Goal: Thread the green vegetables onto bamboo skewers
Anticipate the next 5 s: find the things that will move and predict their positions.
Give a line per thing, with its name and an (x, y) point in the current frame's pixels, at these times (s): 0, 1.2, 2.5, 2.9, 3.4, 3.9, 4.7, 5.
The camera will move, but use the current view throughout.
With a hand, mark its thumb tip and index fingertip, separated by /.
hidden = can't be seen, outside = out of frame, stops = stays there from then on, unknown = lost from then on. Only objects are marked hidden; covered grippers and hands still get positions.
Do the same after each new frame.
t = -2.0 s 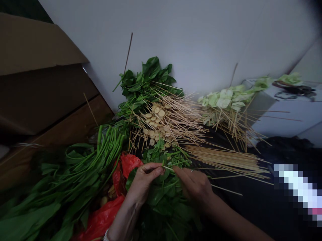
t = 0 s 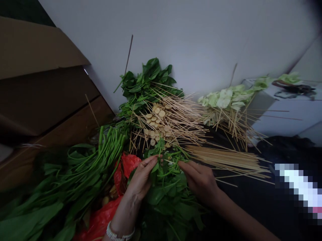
bamboo skewer: (199, 172) (200, 178) (201, 165) (198, 173) (198, 175) (195, 177) (209, 158) (218, 155)
leafy green sprig: (156, 169) (171, 173) (177, 162) (169, 173) (172, 172) hidden hidden hidden
leafy green sprig: hidden hidden (152, 161) (158, 162) (162, 170) (171, 176) (177, 154) (195, 151)
left hand: (160, 159)/(161, 156) (167, 165)/(167, 163) (149, 154)/(148, 153) (155, 158)/(154, 154) (163, 163)/(163, 160) (173, 171)/(172, 165) (147, 153)/(152, 151) (151, 158)/(152, 155)
right hand: (188, 169)/(178, 164) (183, 171)/(176, 164) (193, 159)/(189, 155) (185, 169)/(179, 165) (185, 172)/(176, 167) (180, 173)/(174, 170) (199, 154)/(194, 151) (208, 148)/(202, 146)

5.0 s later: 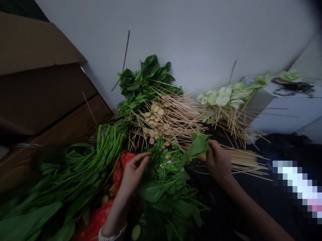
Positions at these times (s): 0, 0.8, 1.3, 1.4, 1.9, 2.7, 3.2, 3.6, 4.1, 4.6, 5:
bamboo skewer: (216, 153) (199, 160) (188, 169) (188, 169) (191, 170) (213, 150) (210, 151) (205, 153) (189, 168) (189, 168) (188, 171)
leafy green sprig: (194, 149) (176, 163) (166, 176) (166, 176) (168, 174) (189, 144) (185, 148) (180, 155) hidden hidden hidden
leafy green sprig: (151, 161) (140, 162) (153, 169) (153, 169) (157, 170) (190, 134) (187, 137) (180, 143) hidden hidden hidden
leafy green sprig: hidden hidden hidden hidden hidden hidden (169, 167) (157, 155) (156, 156) (155, 157) (156, 160)
left hand: (150, 157)/(151, 154) (143, 154)/(142, 149) (155, 159)/(152, 153) (155, 159)/(153, 154) (156, 161)/(156, 155) (154, 159)/(155, 153) (170, 172)/(175, 167) (158, 158)/(159, 153) (154, 157)/(154, 153) (154, 157)/(153, 154) (156, 159)/(155, 156)
right hand: (207, 146)/(201, 144) (193, 156)/(187, 153) (184, 169)/(175, 166) (185, 169)/(176, 166) (185, 169)/(176, 165) (205, 146)/(201, 146) (203, 147)/(198, 147) (198, 152)/(192, 152) (183, 166)/(176, 165) (182, 167)/(176, 167) (182, 169)/(174, 169)

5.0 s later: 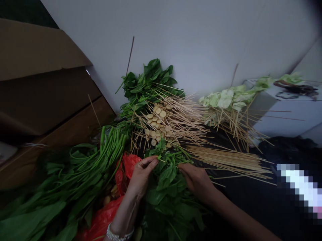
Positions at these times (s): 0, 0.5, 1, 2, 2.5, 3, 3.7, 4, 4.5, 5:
bamboo skewer: (190, 173) (191, 170) (212, 153) (201, 161) (191, 169) (192, 170) (189, 173) (189, 174) (204, 154) (207, 151)
leafy green sprig: (158, 161) (165, 165) (189, 146) (181, 154) (168, 167) (167, 167) hidden hidden hidden hidden
broad green leaf with stem: hidden hidden hidden (149, 170) (153, 175) (154, 174) (153, 182) (152, 186) (168, 152) (172, 144)
left hand: (158, 161)/(157, 158) (162, 161)/(162, 158) (160, 170)/(161, 172) (147, 155)/(147, 153) (155, 159)/(155, 156) (156, 159)/(156, 158) (158, 163)/(158, 164) (159, 165)/(159, 166) (155, 160)/(156, 156) (153, 173)/(158, 173)
right hand: (183, 171)/(176, 171) (184, 167)/(178, 167) (204, 150)/(200, 151) (195, 157)/(190, 158) (185, 169)/(179, 169) (185, 170)/(178, 169) (183, 172)/(177, 174) (183, 173)/(176, 174) (198, 155)/(193, 154) (200, 152)/(197, 151)

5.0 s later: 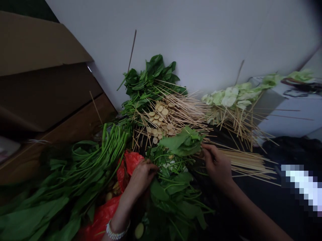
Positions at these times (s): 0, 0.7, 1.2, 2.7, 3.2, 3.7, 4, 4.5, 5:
bamboo skewer: (209, 150) (202, 155) (199, 158) (192, 167) (191, 169) (190, 172) (190, 173) (183, 165) (259, 82)
broad green leaf with stem: (174, 142) (165, 155) (165, 156) (154, 176) (156, 176) (155, 177) (157, 180) (155, 170) (270, 46)
green stem piece: (155, 167) (143, 153) (144, 155) (157, 155) (159, 156) (159, 157) (162, 158) (147, 154) (262, 17)
left hand: (154, 171)/(160, 171) (142, 152)/(139, 151) (138, 151)/(133, 145) (157, 158)/(156, 154) (158, 159)/(157, 156) (160, 162)/(158, 159) (165, 167)/(164, 158) (156, 160)/(156, 152) (140, 149)/(137, 142)
right hand: (203, 150)/(199, 149) (197, 156)/(193, 157) (195, 157)/(191, 158) (187, 166)/(184, 170) (185, 168)/(181, 171) (183, 171)/(179, 174) (182, 170)/(178, 174) (198, 171)/(194, 177) (263, 117)/(255, 113)

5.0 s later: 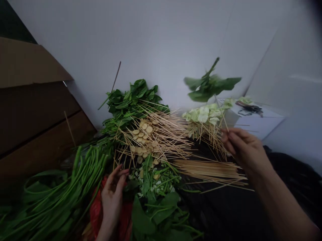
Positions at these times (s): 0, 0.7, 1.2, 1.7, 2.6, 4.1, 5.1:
bamboo skewer: hidden hidden hidden (213, 169) (215, 169) (188, 190) (203, 175)
broad green leaf with stem: (221, 85) (201, 100) stops
green stem piece: hidden hidden hidden hidden hidden (140, 193) (176, 165)
left hand: (124, 174)/(121, 165) (126, 174)/(123, 168) (129, 176)/(129, 170) (155, 192)/(158, 191) (158, 197)/(160, 199) (142, 183)/(142, 179) (151, 183)/(153, 179)
right hand: (228, 134)/(222, 131) (217, 123)/(217, 121) (198, 168)/(198, 170) (201, 171)/(197, 171) (188, 185)/(189, 189) (171, 186)/(161, 183) (189, 169)/(182, 164)

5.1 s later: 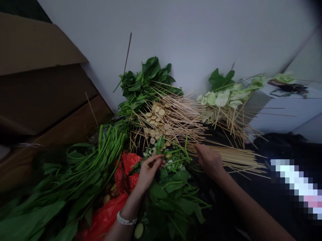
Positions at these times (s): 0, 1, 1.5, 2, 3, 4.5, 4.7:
bamboo skewer: (214, 157) (214, 159) (207, 166) (206, 170) (214, 165) (205, 172) (204, 173)
green stem piece: (186, 147) (184, 149) (175, 157) (174, 158) (183, 148) (172, 159) (173, 160)
green stem piece: hidden (180, 161) (166, 154) (166, 155) (181, 150) (170, 163) (170, 163)
leafy green sprig: hidden hidden hidden hidden (173, 173) (160, 166) (160, 166)
left hand: (163, 159)/(164, 157) (181, 158)/(183, 157) (167, 153)/(166, 150) (167, 154)/(165, 150) (177, 168)/(173, 167) (166, 155)/(164, 151) (166, 155)/(164, 151)
right hand: (199, 150)/(193, 146) (199, 151)/(193, 147) (191, 159)/(184, 155) (189, 161)/(183, 157) (197, 154)/(191, 149) (187, 163)/(181, 160) (187, 163)/(181, 160)

